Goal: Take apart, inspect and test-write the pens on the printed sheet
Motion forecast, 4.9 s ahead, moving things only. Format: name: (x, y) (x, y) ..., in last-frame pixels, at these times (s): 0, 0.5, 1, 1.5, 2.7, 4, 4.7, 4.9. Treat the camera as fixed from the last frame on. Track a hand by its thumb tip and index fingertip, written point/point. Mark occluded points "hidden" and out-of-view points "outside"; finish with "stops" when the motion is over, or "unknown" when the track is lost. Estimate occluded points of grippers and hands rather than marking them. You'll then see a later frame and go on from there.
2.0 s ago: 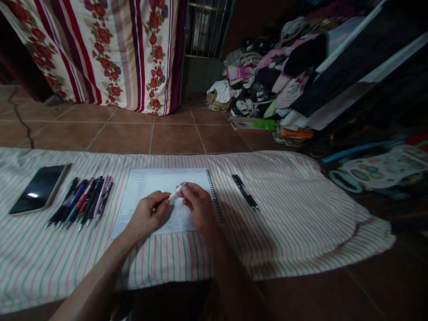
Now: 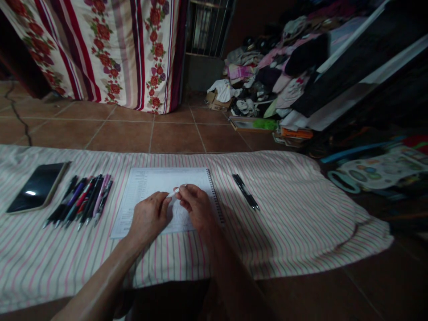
white pen with red band: (171, 195) (171, 196) (170, 195) (170, 196) (170, 196) (169, 195) (179, 206) (178, 204)
small pen tip cone: hidden hidden hidden (183, 188) (194, 185) (203, 188) hidden hidden
left hand: (169, 199)/(170, 201) (169, 199)/(169, 201) (167, 198)/(167, 200) (167, 199)/(167, 202) (167, 199)/(167, 200) (167, 199)/(165, 201) (181, 208)/(180, 208) (181, 206)/(179, 207)
right hand: (181, 187)/(180, 187) (182, 186)/(181, 188) (182, 185)/(180, 183) (187, 184)/(184, 180) (195, 183)/(193, 181) (203, 189)/(200, 188) (202, 190)/(199, 188) (199, 190)/(198, 189)

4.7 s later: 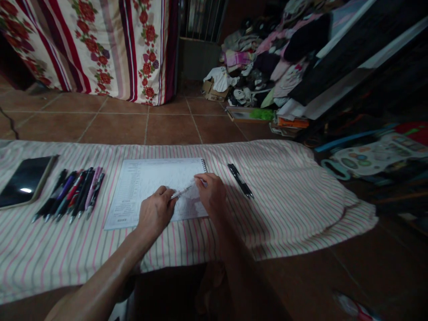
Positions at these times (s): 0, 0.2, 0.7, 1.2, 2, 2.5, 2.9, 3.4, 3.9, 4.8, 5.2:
white pen with red band: (174, 196) (173, 194) (171, 191) (170, 191) (168, 190) (168, 190) (169, 191) (169, 190) (169, 190) (168, 194) (165, 194)
thin white ink refill: hidden hidden hidden hidden hidden hidden hidden hidden (180, 183) (191, 180) (201, 175)
left hand: (176, 198)/(175, 198) (175, 196)/(174, 197) (174, 194)/(172, 196) (173, 194)/(172, 195) (169, 192)/(168, 193) (169, 193)/(168, 194) (171, 194)/(169, 195) (171, 194)/(170, 193) (171, 192)/(171, 192) (169, 197)/(169, 198) (166, 198)/(165, 199)
right hand: (197, 179)/(194, 177) (194, 180)/(193, 179) (195, 186)/(195, 181) (182, 193)/(180, 189) (192, 178)/(190, 178) (192, 178)/(190, 179) (191, 179)/(190, 179) (199, 176)/(197, 172) (186, 179)/(182, 181) (204, 170)/(201, 172) (218, 168)/(216, 169)

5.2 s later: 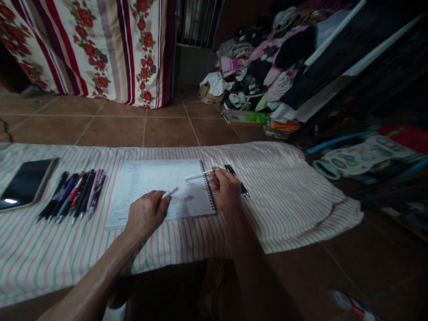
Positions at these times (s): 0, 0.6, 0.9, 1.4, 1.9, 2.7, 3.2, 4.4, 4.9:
white pen with red band: (166, 194) (165, 194) (166, 194) (169, 195) (170, 195) (170, 195) (170, 191) (164, 195) (175, 184)
thin white ink refill: (199, 175) (201, 172) (199, 172) (195, 173) (193, 175) stops
left hand: (167, 198)/(166, 199) (165, 197)/(164, 199) (167, 197)/(165, 199) (170, 198)/(167, 201) (171, 199)/(168, 202) (172, 198)/(169, 200) (170, 195)/(171, 190) (166, 193)/(170, 188) (165, 191)/(168, 183)
right hand: (216, 169)/(214, 169) (214, 169)/(215, 169) (211, 172)/(213, 170) (208, 174)/(207, 172) (208, 179)/(204, 177) (207, 177)/(203, 172) (179, 188)/(179, 176) (169, 198)/(159, 191) (184, 179)/(184, 175)

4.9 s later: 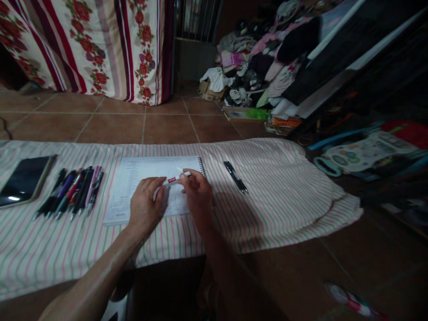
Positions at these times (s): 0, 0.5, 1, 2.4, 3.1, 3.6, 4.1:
white pen with red band: (173, 180) (174, 177) (165, 177) (136, 179) (144, 179) (146, 177) (151, 173)
left hand: (163, 187)/(166, 180) (164, 181)/(159, 173) (159, 181)/(157, 176) (130, 178)/(131, 177) (140, 176)/(140, 175) (143, 176)/(144, 175) (143, 176)/(146, 170)
right hand: (182, 175)/(182, 171) (186, 173)/(185, 172) (178, 175)/(178, 175) (166, 213)/(161, 205) (201, 173)/(198, 168) (207, 175)/(203, 170) (203, 178)/(199, 174)

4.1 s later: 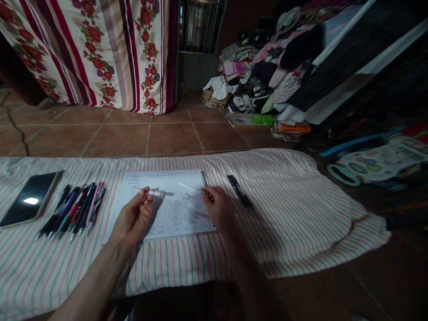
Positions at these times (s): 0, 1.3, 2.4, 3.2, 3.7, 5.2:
thin white ink refill: (191, 187) (191, 187) (191, 187) (191, 189) (197, 179) (181, 191)
left hand: (143, 195)/(146, 189) (154, 198)/(154, 191) (145, 197)/(147, 193) stops
right hand: (205, 195)/(201, 190) (179, 198)/(178, 187) (204, 193)/(201, 188) (203, 194)/(201, 193) (207, 187)/(204, 184) (194, 189)/(193, 188)

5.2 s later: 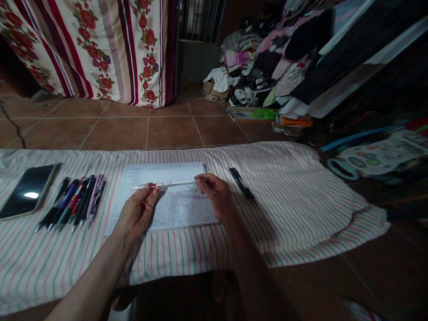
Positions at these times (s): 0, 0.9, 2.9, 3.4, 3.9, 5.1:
white pen with red band: (153, 185) (169, 187) (183, 189) (168, 201) (164, 195) (164, 195)
left hand: (148, 189)/(148, 185) (165, 193)/(169, 191) unknown
right hand: (197, 181)/(195, 180) (181, 186)/(180, 184) (197, 181)/(194, 186) (176, 196)/(174, 189) (197, 188)/(192, 186) (196, 191)/(193, 190)

